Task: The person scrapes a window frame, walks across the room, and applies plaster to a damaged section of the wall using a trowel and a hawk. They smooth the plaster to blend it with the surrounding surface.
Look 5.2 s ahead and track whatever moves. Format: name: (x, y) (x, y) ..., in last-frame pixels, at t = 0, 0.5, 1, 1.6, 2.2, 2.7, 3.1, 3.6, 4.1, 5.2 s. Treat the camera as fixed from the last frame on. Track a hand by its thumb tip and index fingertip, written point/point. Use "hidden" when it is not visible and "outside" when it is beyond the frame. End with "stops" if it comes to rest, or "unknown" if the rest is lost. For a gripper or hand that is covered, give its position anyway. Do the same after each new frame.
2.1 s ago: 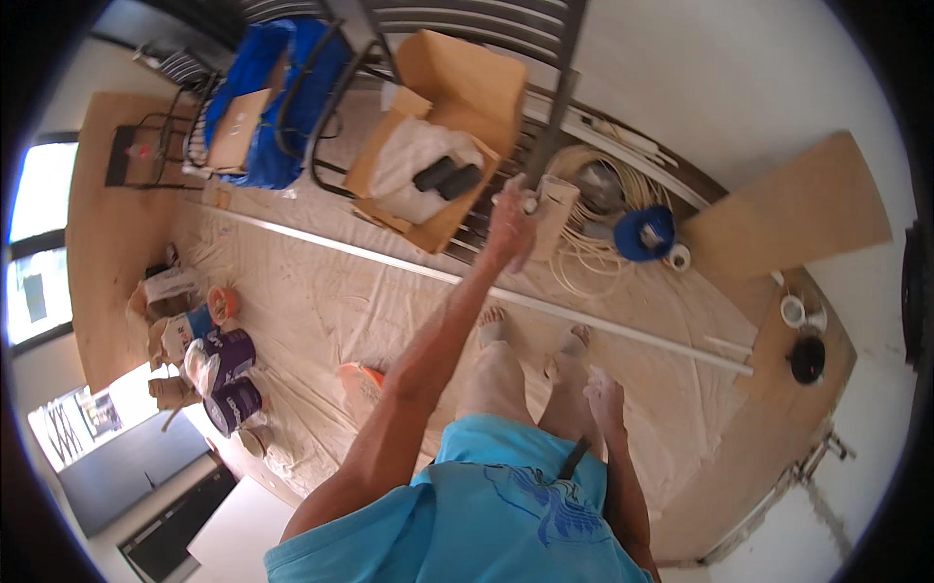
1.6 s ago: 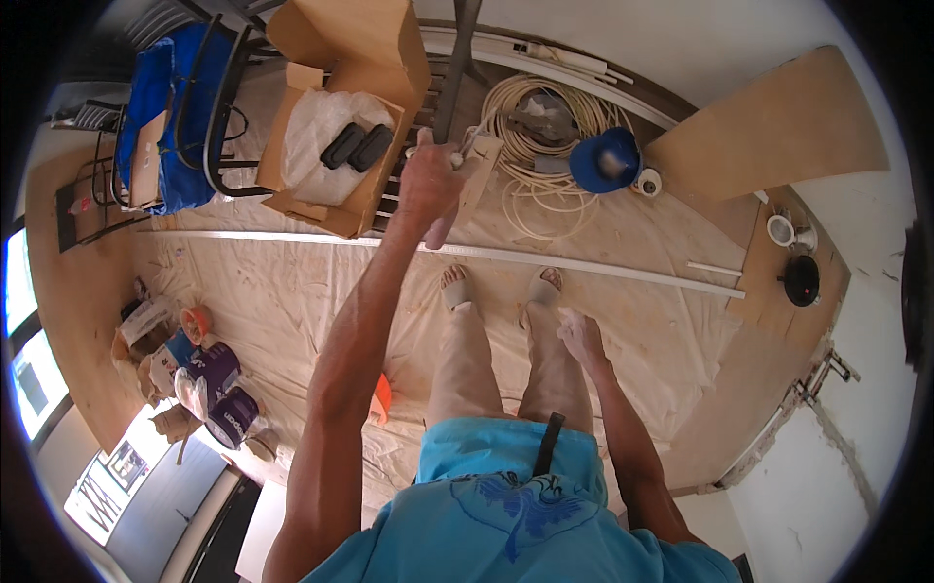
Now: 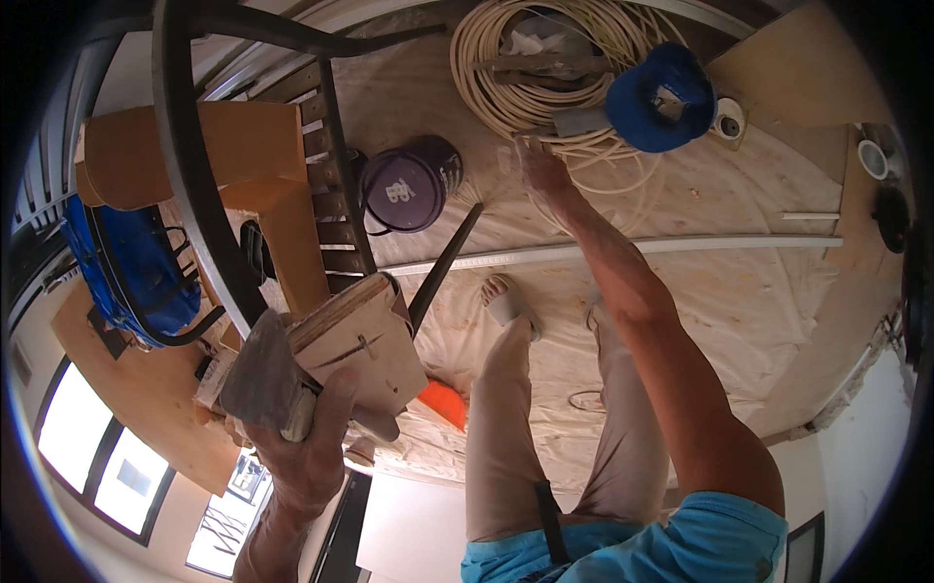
wooden plastering float: (362, 353) (349, 370) (353, 360) (356, 339) (371, 321) (378, 308) (378, 300) (374, 302) (382, 296) (380, 316)
green-handled putty knife: (274, 385) (260, 419) (263, 417) (273, 369) (306, 302) (320, 280) (318, 268) (308, 263) (325, 255) (329, 281)
long metal chisel rod: hidden hidden hidden (515, 220) (632, 345) (733, 357) (739, 311) (729, 277) (708, 286) (623, 212)
left hand: (335, 379)/(285, 333) (332, 403)/(283, 365) (336, 387)/(276, 340) (332, 363)/(278, 312) (352, 321)/(339, 291) (356, 307)/(340, 276) (355, 296)/(336, 273) (355, 294)/(333, 263) (358, 286)/(334, 264) (364, 305)/(340, 283)
right hand: (524, 163)/(521, 139) (520, 149)/(511, 127) (525, 149)/(524, 141) (473, 296)/(467, 289) (516, 390)/(521, 384) (692, 339)/(693, 337) (707, 318)/(706, 319) (707, 288)/(707, 283) (700, 280)/(701, 279) (633, 228)/(633, 222)

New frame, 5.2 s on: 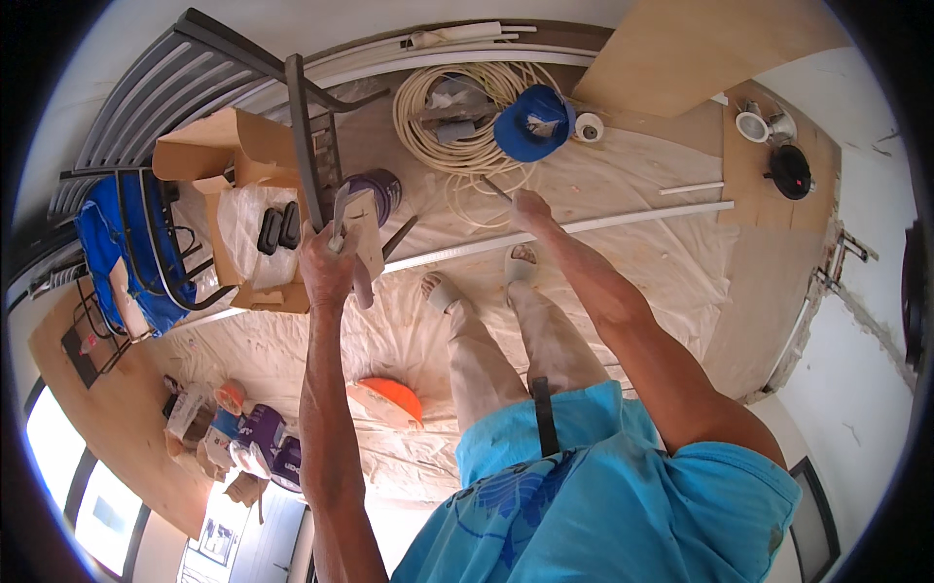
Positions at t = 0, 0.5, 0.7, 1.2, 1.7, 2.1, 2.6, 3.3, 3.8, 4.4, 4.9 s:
green-handled putty knife: (339, 219) (340, 222) (340, 225) (333, 233) (329, 234) (328, 236) (326, 238) (317, 243) (322, 230) (327, 218) (334, 210)
long metal chisel rod: (508, 198) (509, 207) (513, 196) (544, 180) (546, 165) (536, 170) (553, 142) (560, 127) (560, 132) (542, 198) (535, 207)
blue baseball cap: (533, 124) (533, 124) (533, 124) (533, 124) (533, 124) (533, 124) (533, 124) (535, 119) (543, 94) (541, 133) (491, 142)
left hand: (357, 228)/(342, 223) (359, 228)/(344, 225) (357, 232)/(343, 228) (352, 238)/(339, 231) (350, 239)/(342, 225) (350, 242)/(335, 219) (348, 242)/(327, 217) (343, 244)/(322, 221) (344, 238)/(335, 234) (343, 231)/(332, 222) (351, 225)/(338, 218)
right hand: (515, 206)/(516, 204) (518, 215)/(521, 220) (524, 217)/(519, 221) (548, 197)/(545, 202) (543, 182)/(541, 185) (543, 196)/(539, 201) (550, 154)/(550, 159) (559, 154)/(555, 148) (575, 177)/(572, 180) (564, 229)/(566, 240) (565, 252)/(563, 262)

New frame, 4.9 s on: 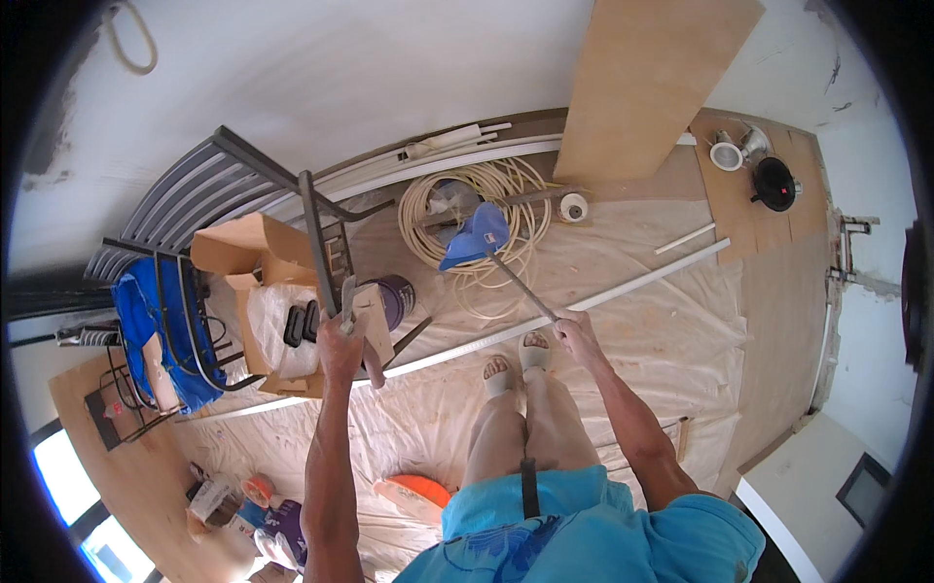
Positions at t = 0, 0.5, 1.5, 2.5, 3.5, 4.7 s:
wooden plastering float: (372, 328) (375, 322) (385, 311) (383, 292) (386, 306) (386, 305)
green-handled putty knife: (347, 306) (357, 295) (373, 300) hidden hidden hidden
long metal chisel rod: (525, 289) (571, 341) (432, 158) (271, 141) (303, 211) (503, 322)
blue baseball cap: (476, 236) (506, 278) (384, 92) (298, 77) (303, 113) (368, 184)
left hand: (363, 319)/(352, 314) (371, 308)/(357, 305) (375, 310)/(373, 301) stops
right hand: (560, 325)/(559, 334) (605, 396)/(587, 381) (472, 231)/(455, 199) (301, 189)/(291, 165) (355, 266)/(341, 234) (532, 353)/(533, 362)

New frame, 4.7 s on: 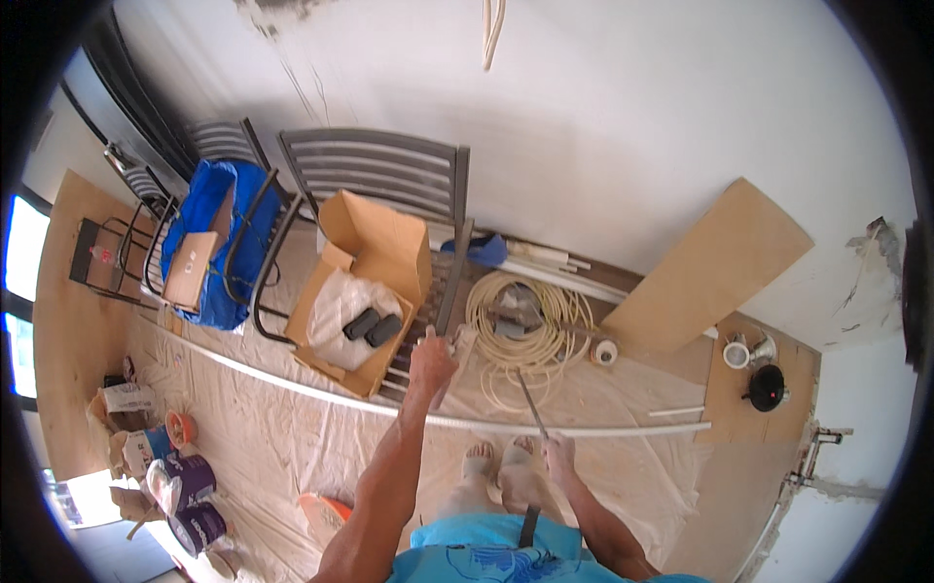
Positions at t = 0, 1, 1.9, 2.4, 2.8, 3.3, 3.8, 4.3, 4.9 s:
wooden plastering float: (460, 351) (465, 351) (447, 398) (454, 449) (439, 452) (434, 439) (433, 434) (453, 426) (454, 431)
green-handled putty knife: hidden hidden (405, 392) (408, 438) (396, 445) (388, 447) (403, 449) (417, 441) (409, 448)
long metal chisel rod: (533, 410) (580, 459) (578, 431) (494, 444) (486, 442) (474, 439) hidden hidden (473, 483)
left hand: (452, 353)/(447, 347) (452, 348)/(450, 343) (427, 398)/(430, 385) (428, 441)/(440, 424) (411, 443)/(430, 429) (410, 442)/(421, 434) (422, 444)/(432, 434) (439, 437)/(449, 428) (427, 439)/(448, 436)
right hand: (543, 442)/(541, 449) (587, 479)/(585, 486) (586, 473)/(579, 476) (484, 449)/(475, 434) (470, 464)/(464, 450) (487, 457)/(482, 432) (454, 476)/(453, 436) (468, 470)/(468, 424) (463, 468)/(467, 420)

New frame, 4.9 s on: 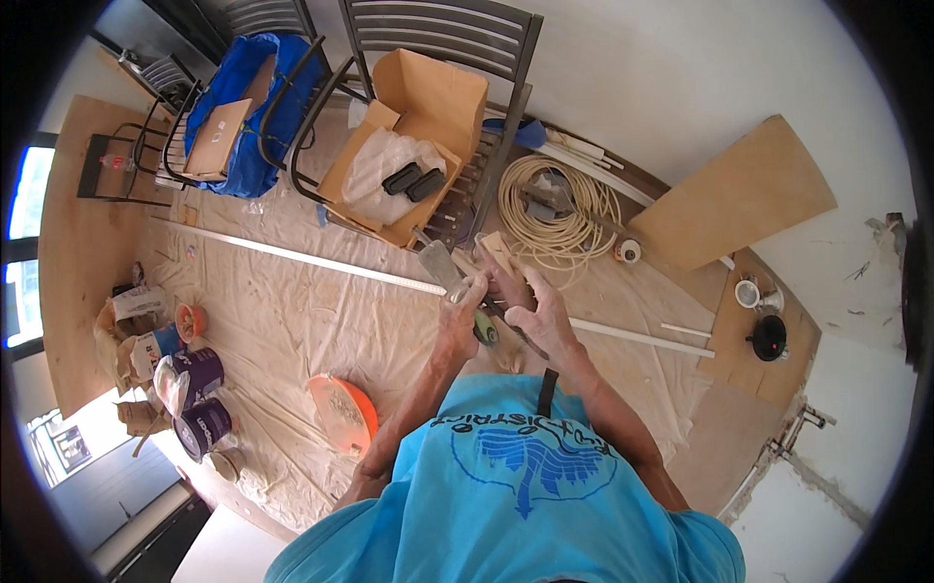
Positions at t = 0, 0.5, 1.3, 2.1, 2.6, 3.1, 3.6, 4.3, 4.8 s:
wooden plastering float: (504, 273) (554, 289) (625, 331) (593, 332) (625, 396) (617, 393) (607, 366) (580, 316) (539, 149)
green-handled putty knife: (455, 287) (389, 265) (445, 454) (469, 331) (478, 306) hidden hidden hidden hidden
long metal chisel rod: (518, 329) (415, 269) (431, 427) (490, 315) (548, 294) (537, 275) (393, 389) (346, 388) (359, 362)
left hand: (478, 276)/(496, 278) (412, 251)/(428, 254) (449, 429)/(450, 436) (480, 343)/(476, 339) (540, 310)/(533, 300) (545, 282)/(536, 272) (404, 395)/(402, 404) (356, 392)/(359, 397) (367, 366)/(373, 367)
right hand: (509, 314)/(516, 263) (588, 292)/(534, 286) (630, 324)/(617, 328) (594, 332)/(588, 324) (625, 394)/(623, 396) (617, 394)/(614, 395) (606, 365)/(602, 361) (574, 319)/(579, 303) (546, 178)/(551, 120)

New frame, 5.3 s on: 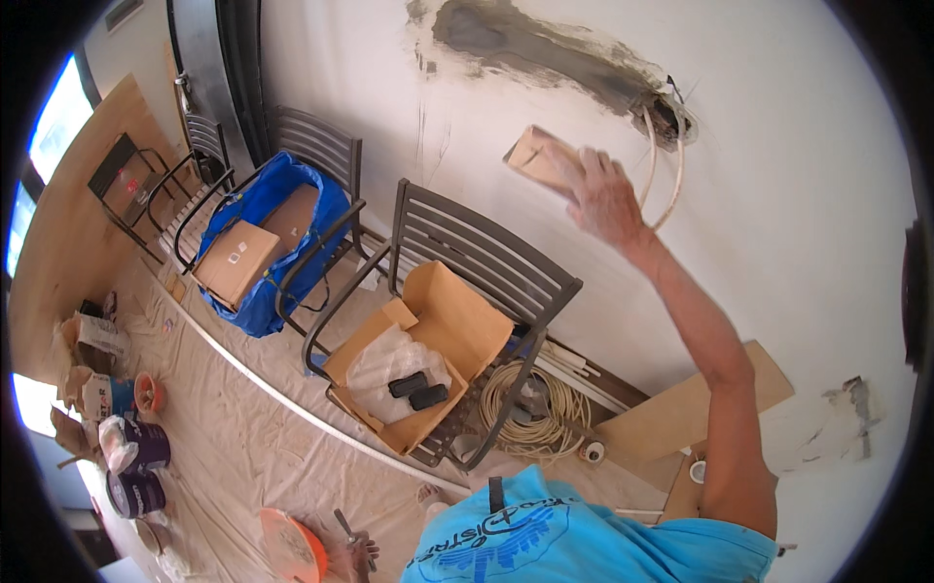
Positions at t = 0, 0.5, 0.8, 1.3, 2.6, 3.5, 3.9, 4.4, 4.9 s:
wooden plastering float: (546, 162) (560, 92) (560, 60) (551, 72) (528, 69) (502, 75) (485, 72) (456, 16) outside
long metal chisel rod: (350, 533) (386, 543) (384, 547) (383, 538) (391, 540) (393, 543) (399, 547) (406, 552) (408, 563)
left hand: (360, 535)/(362, 535) (397, 538)/(404, 541) (401, 543)/(408, 548) (395, 533)/(402, 539) (404, 533)/(409, 537) (404, 537)/(411, 540) (411, 542)/(419, 545) (420, 548)/(427, 551) (427, 559)/(431, 562)
right hand: (579, 200)/(555, 145) (590, 107)/(562, 75) (588, 79)/(559, 50) (584, 82)/(552, 55) (559, 76)/(532, 60) (527, 75)/(508, 63) (512, 65)/(490, 54) (485, 23)/(467, 11) (468, 2)/outside

